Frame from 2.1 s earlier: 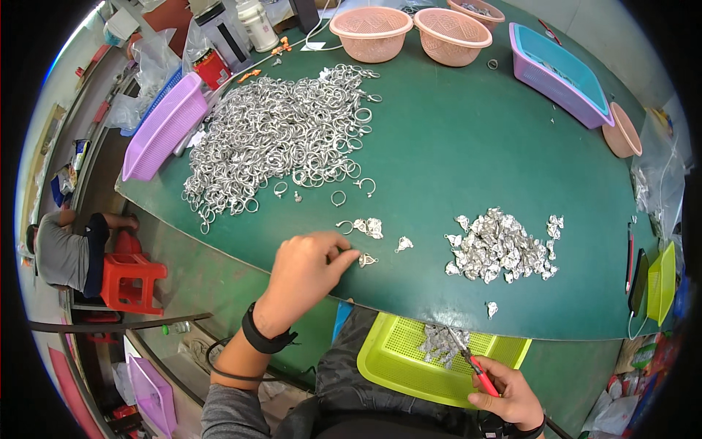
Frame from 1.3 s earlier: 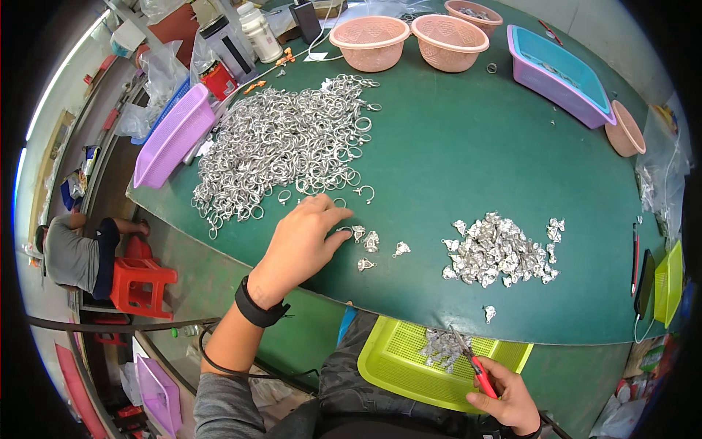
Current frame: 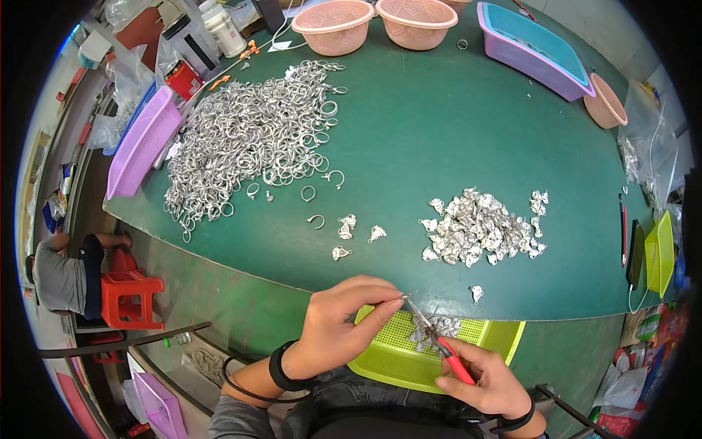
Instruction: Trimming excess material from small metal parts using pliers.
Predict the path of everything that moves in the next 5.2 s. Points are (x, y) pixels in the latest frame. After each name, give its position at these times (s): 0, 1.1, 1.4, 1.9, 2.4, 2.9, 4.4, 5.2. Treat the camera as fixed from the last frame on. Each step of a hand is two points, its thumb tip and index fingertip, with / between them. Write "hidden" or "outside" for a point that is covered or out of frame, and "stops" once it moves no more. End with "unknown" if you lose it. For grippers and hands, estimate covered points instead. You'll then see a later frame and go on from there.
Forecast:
red-handled cutting pliers: (442, 344) (443, 350) (444, 348) (444, 354) (446, 352) (442, 347) (452, 335) (455, 331)
small silver metal part: (404, 297) (405, 302) (407, 305) (407, 305) (409, 307) (408, 310) (400, 311) (402, 306)
right hand: (430, 390)/(434, 345) (433, 390)/(429, 350) (429, 387)/(433, 345) (435, 393)/(432, 351) (432, 387)/(430, 351) (432, 374)/(449, 331) (465, 352)/(481, 305) (484, 341)/(484, 302)

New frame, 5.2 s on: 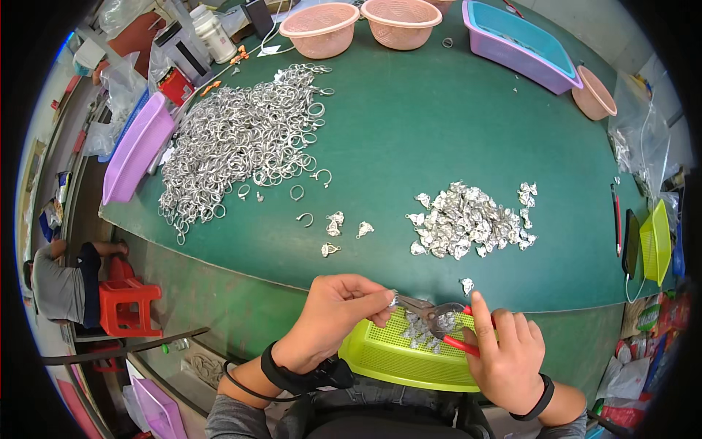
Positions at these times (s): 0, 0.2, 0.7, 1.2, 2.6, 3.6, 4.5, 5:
red-handled cutting pliers: (445, 322) (446, 322) (474, 324) (539, 296) (601, 230) stops
small silver metal part: (393, 300) (396, 299) (403, 303) (332, 237) (309, 209) stops
small silver metal part: (467, 285) (467, 285) (467, 285) (467, 285) hidden (448, 298) (450, 305) (328, 232)
small silver metal part: hidden hidden hidden hidden hidden (478, 306) (473, 309) (445, 306)
left hand: (388, 294)/(390, 296) (392, 295)/(395, 296) (390, 299)/(393, 296) (324, 240)/(322, 236) (432, 310)/(440, 287) (443, 311)/(441, 298) (449, 319)/(450, 299) (324, 238)/(322, 232)
right hand: (478, 335)/(475, 294) (470, 341)/(472, 296) (461, 355)/(471, 306) (512, 326)/(534, 288) (475, 297)/(482, 269) (485, 315)/(492, 299) (475, 318)/(484, 304) (488, 285)/(490, 266)

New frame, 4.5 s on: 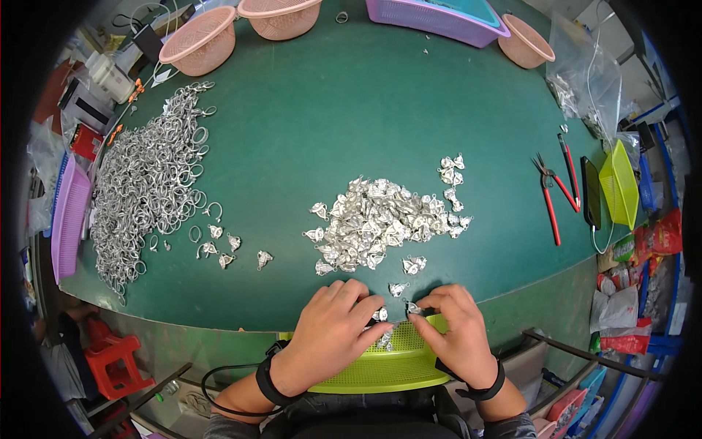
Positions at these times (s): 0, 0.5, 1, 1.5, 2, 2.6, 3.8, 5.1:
small silver metal part: (380, 315) (230, 270) (216, 277) stops
small silver metal part: (412, 308) (377, 314) (382, 314) hidden hidden hidden hidden hidden
small silver metal part: (396, 290) (396, 290) (403, 295) (401, 308) hidden hidden hidden hidden
small silver metal part: (409, 266) (409, 266) (409, 266) (409, 266) (395, 302) hidden hidden hidden
small silver metal part: (419, 263) (419, 263) (419, 263) (419, 263) (419, 263) (404, 300) hidden hidden
left hand: (384, 327)/(379, 307) (231, 275)/(226, 270) (379, 329)/(377, 307) (395, 325)/(395, 302) (392, 324)/(391, 303) (391, 331)/(388, 311) (385, 327)/(394, 309) outside
right hand: (415, 319)/(421, 303) (421, 282)/(418, 262) (409, 303)/(403, 288) (421, 312)/(411, 294) (421, 316)/(410, 293) (425, 311)/(420, 302) (426, 308)/(420, 296) (466, 187)/(460, 159)

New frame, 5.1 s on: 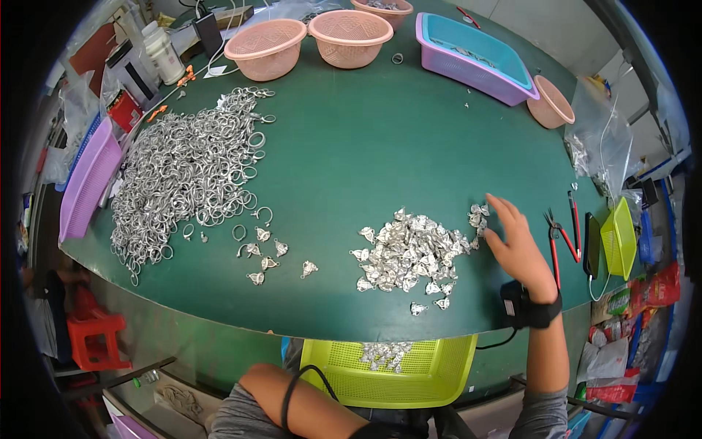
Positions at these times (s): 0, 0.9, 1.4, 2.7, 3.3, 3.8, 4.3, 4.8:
small silver metal part: hidden hidden hidden hidden hidden (428, 296) (419, 320) hidden
left hand: outside outside outside (411, 345)/(418, 320) (416, 339)/(418, 322) (407, 341)/(407, 323) (408, 340)/(412, 317) (410, 356)/(415, 332)
right hand: (491, 231)/(489, 205) (424, 317)/(427, 300) (443, 330)/(435, 313) (460, 316)/(452, 288) (434, 329)/(430, 318) (446, 317)/(439, 293) (459, 311)/(452, 284) (441, 323)/(433, 305)

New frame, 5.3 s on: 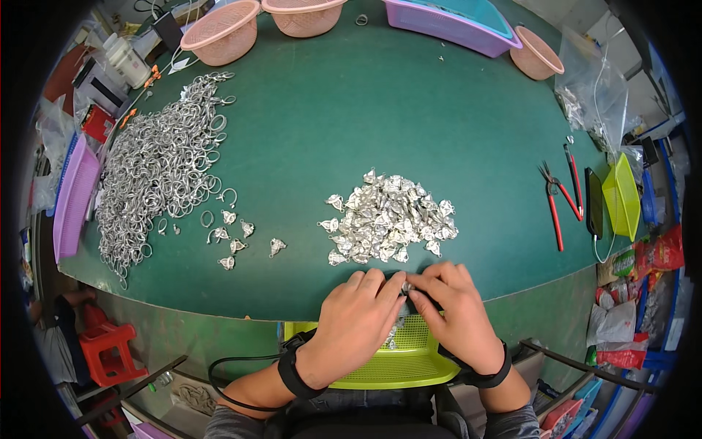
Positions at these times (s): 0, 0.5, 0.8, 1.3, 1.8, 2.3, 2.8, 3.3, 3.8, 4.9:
small silver metal part: (405, 289) (322, 276) (238, 250) stops
small silver metal part: (401, 255) (403, 266) (406, 270) (401, 282) (391, 302) hidden hidden hidden hidden hidden
small silver metal part: hidden hidden hidden hidden hidden hidden (414, 272) (399, 281) (406, 293) hidden
left hand: (399, 302)/(399, 275) (318, 281)/(310, 285) (242, 272)/(230, 265) (384, 311)/(384, 289) (388, 312)/(385, 297) (400, 319)/(403, 296) (398, 340)/(398, 324) (392, 313)/(386, 298) (387, 309)/(389, 294) (373, 312)/(375, 287)
right hand: (412, 299)/(411, 279) (420, 286)/(416, 262) (408, 281)/(408, 263) (428, 295)/(424, 276) (440, 283)/(436, 260) (440, 277)/(441, 239) (428, 285)/(428, 260) (407, 293)/(402, 274) (418, 303)/(417, 286) (414, 302)/(398, 282)

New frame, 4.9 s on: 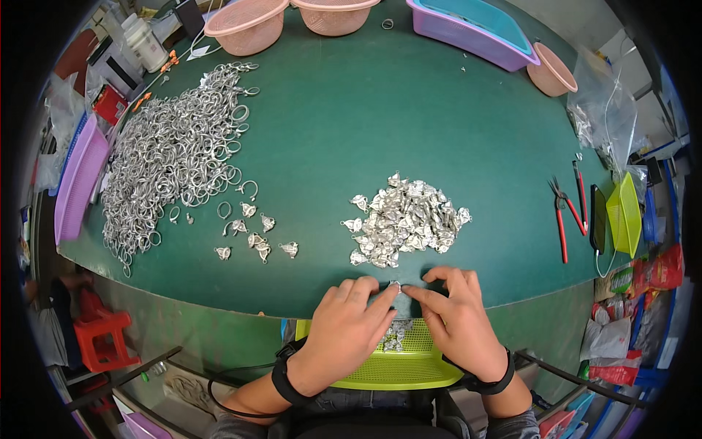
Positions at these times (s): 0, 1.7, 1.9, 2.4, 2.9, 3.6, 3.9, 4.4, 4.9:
small silver metal part: (358, 258) (358, 258) (358, 258) (388, 277) (393, 286) hidden hidden hidden hidden
small silver metal part: hidden hidden hidden hidden (390, 263) (392, 290) (387, 307) (392, 298) (379, 305)
small silver metal part: hidden hidden hidden hidden hidden (381, 257) (381, 257) (381, 257) (375, 283)
left hand: (387, 313)/(392, 288) (388, 312)/(388, 290) (377, 316)/(379, 297) (373, 320)/(373, 304) (380, 320)/(375, 294) (388, 332)/(385, 321) (385, 320)/(372, 311) (381, 319)/(374, 307) (376, 314)/(376, 293)
right hand: (428, 304)/(414, 284) (431, 300)/(415, 281) (396, 295)/(372, 263) (397, 287)/(397, 277) (425, 295)/(415, 278) (400, 302)/(398, 283) (406, 317)/(395, 301) (418, 307)/(407, 289) (418, 304)/(388, 279)

